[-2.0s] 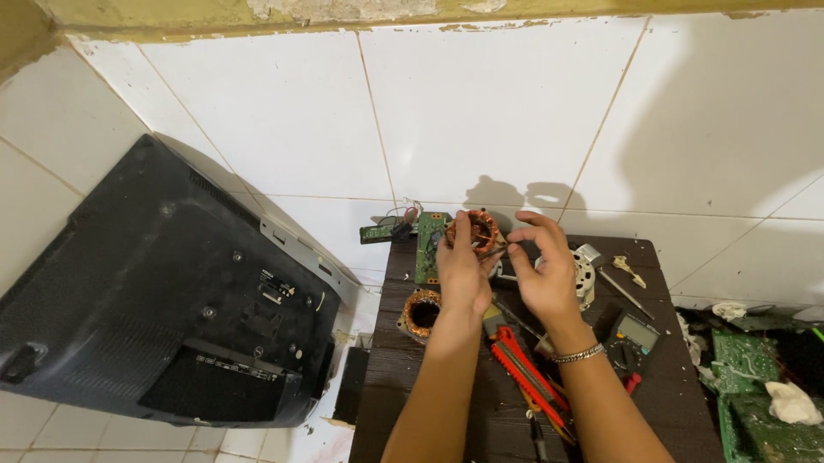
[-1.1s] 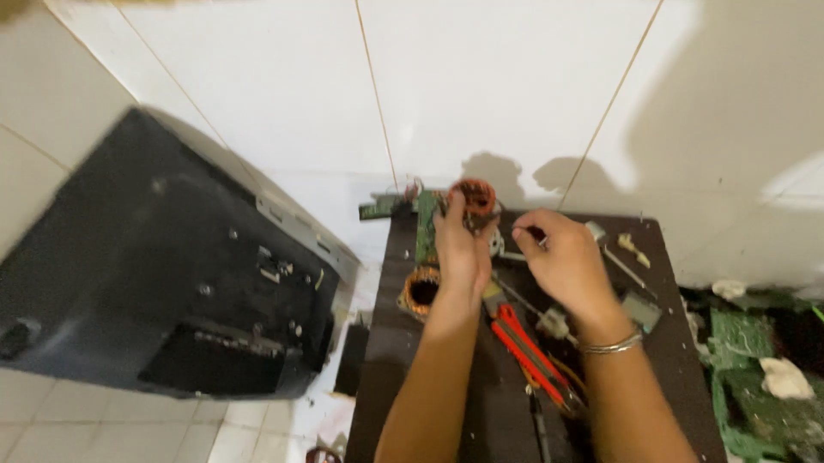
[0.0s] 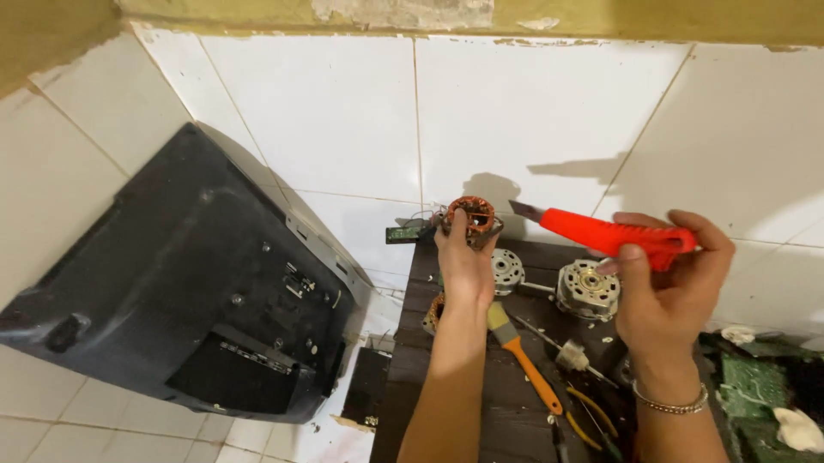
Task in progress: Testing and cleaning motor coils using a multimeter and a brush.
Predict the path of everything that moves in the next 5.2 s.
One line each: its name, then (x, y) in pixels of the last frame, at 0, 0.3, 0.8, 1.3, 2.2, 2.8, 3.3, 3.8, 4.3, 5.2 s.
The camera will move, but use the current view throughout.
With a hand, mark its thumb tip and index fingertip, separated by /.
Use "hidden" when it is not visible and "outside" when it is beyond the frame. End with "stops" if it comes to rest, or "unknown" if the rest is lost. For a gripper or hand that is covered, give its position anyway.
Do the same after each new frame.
copper-wound motor stator: (471, 220) (460, 215) (459, 215) (459, 215) (462, 218) (483, 225) (480, 223) (476, 217) (488, 221) (505, 224)
red utility knife: (608, 235) (576, 240) (568, 242) (569, 242) (581, 232) (594, 238) (628, 222) (545, 297) (533, 320) (533, 320)
left hand: (458, 215)/(445, 215) (448, 211)/(428, 217) (447, 212)/(425, 219) (448, 213)/(430, 216) (449, 210)/(438, 207) (472, 214)/(467, 205) (468, 212)/(461, 204) (458, 206)/(459, 195) (477, 200)/(462, 198) (494, 207)/(488, 199)
right hand: (631, 245)/(673, 220) (593, 252)/(625, 228) (580, 255)/(608, 226) (579, 255)/(605, 226) (596, 240)/(618, 211) (632, 226)/(641, 201) (665, 217)/(686, 202) (561, 329)/(553, 325) (526, 259)/(521, 240) (542, 238)/(538, 241)

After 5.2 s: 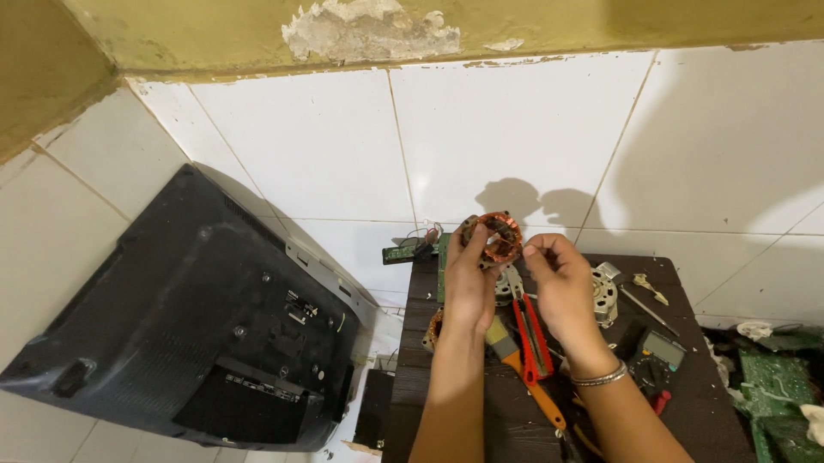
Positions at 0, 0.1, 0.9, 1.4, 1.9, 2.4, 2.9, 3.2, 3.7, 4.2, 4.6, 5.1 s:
right hand: (531, 250)/(528, 253) (526, 252)/(525, 251) (516, 251)/(515, 245) (515, 262)/(516, 258) (510, 267)/(518, 260) (516, 256)/(514, 259) (512, 266)/(516, 262) (508, 266)/(517, 262) (513, 260)/(514, 261) (504, 273)/(514, 265) (504, 264)/(510, 264) (533, 247)/(540, 244)

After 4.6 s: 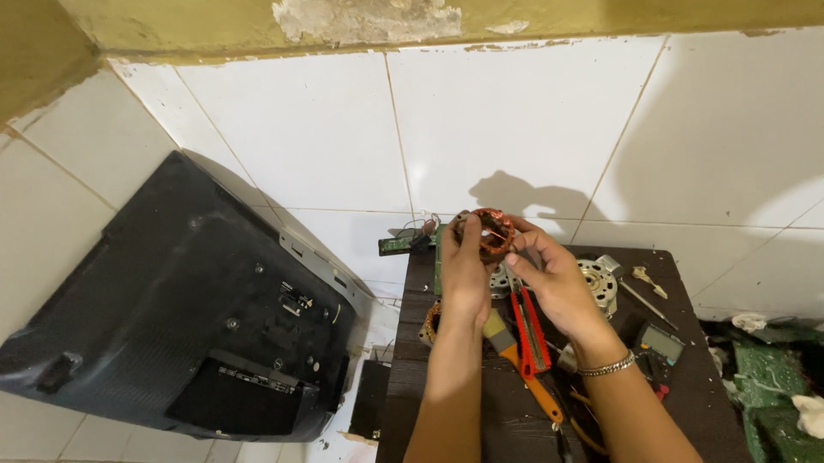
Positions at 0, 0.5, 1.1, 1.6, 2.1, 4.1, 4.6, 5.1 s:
copper-wound motor stator: (487, 235) (491, 235) (489, 236) (523, 267) (589, 435) outside stops
loose copper wire coil: hidden hidden hidden hidden hidden (270, 365) outside outside
left hand: (472, 209)/(462, 211) (473, 220)/(464, 219) (478, 211)/(470, 205) (516, 239)/(496, 229) (551, 357)/(545, 339) (282, 367)/(279, 349) outside outside
right hand: (503, 258)/(510, 258) (534, 241)/(541, 238) (515, 250)/(515, 254) (539, 286)/(544, 284) (601, 435)/(604, 360) unknown

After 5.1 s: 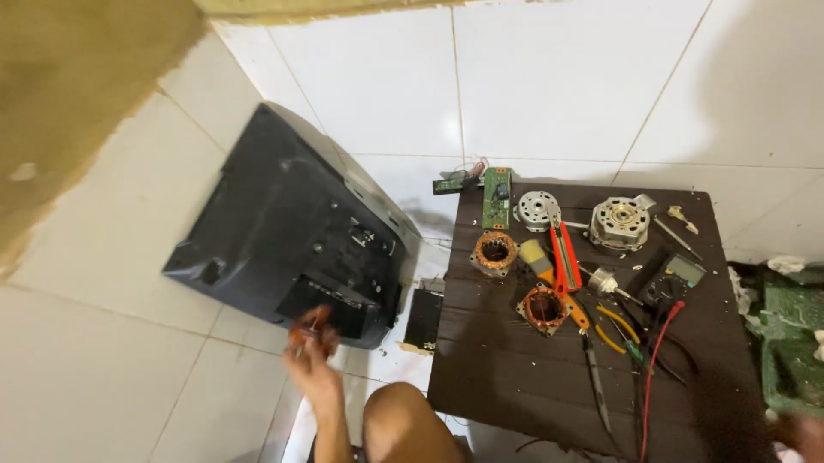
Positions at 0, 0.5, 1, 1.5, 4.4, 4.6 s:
loose copper wire coil: (313, 333) (478, 248) (473, 261) (457, 243) (384, 233) (419, 247)
left hand: (313, 341)/(310, 336) (459, 245)/(467, 243) (462, 246)/(473, 252) (444, 244)/(454, 239) (376, 240)/(386, 228) (413, 253)/(415, 239)

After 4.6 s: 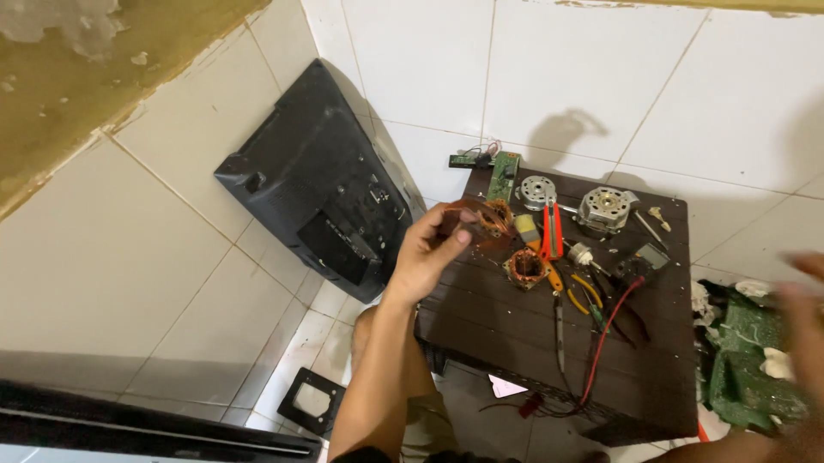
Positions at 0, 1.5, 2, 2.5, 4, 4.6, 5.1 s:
loose copper wire coil: (475, 226) (438, 221) (396, 227) (427, 190) (478, 224) (504, 224) (523, 249)
left hand: (469, 233)/(472, 217) (423, 206)/(444, 197) (383, 204)/(401, 209) (424, 183)/(424, 173) (488, 234)/(477, 227) (518, 227)/(506, 216) (511, 211)/(532, 231)
right hand: (745, 288)/(748, 244) (735, 306)/(721, 312) unknown

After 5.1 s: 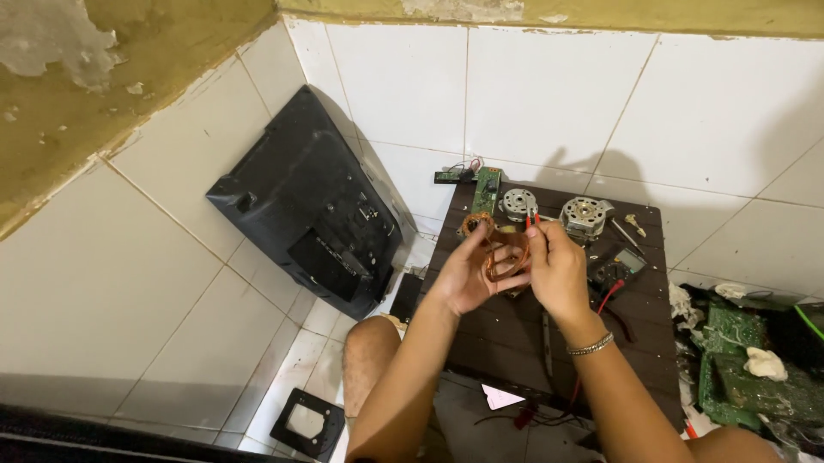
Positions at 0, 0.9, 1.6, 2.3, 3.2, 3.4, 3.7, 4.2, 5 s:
loose copper wire coil: (506, 257) (474, 264) (481, 268) (399, 227) (477, 220) (482, 237) (476, 240) (476, 257) (462, 244)
left hand: (492, 221)/(514, 240) (485, 278)/(499, 256) (460, 247)/(492, 239) (392, 207)/(391, 222) (471, 222)/(474, 216) (488, 234)/(492, 230) (497, 247)/(494, 241) (473, 249)/(488, 238) (465, 230)/(467, 229)
right hand: (536, 230)/(529, 236) (596, 214)/(583, 224) (638, 215)/(635, 234) (717, 227)/(718, 252) (519, 231)/(509, 232) (560, 214)/(548, 217) (581, 212)/(570, 217) (610, 206)/(604, 210) (607, 215)/(600, 218)

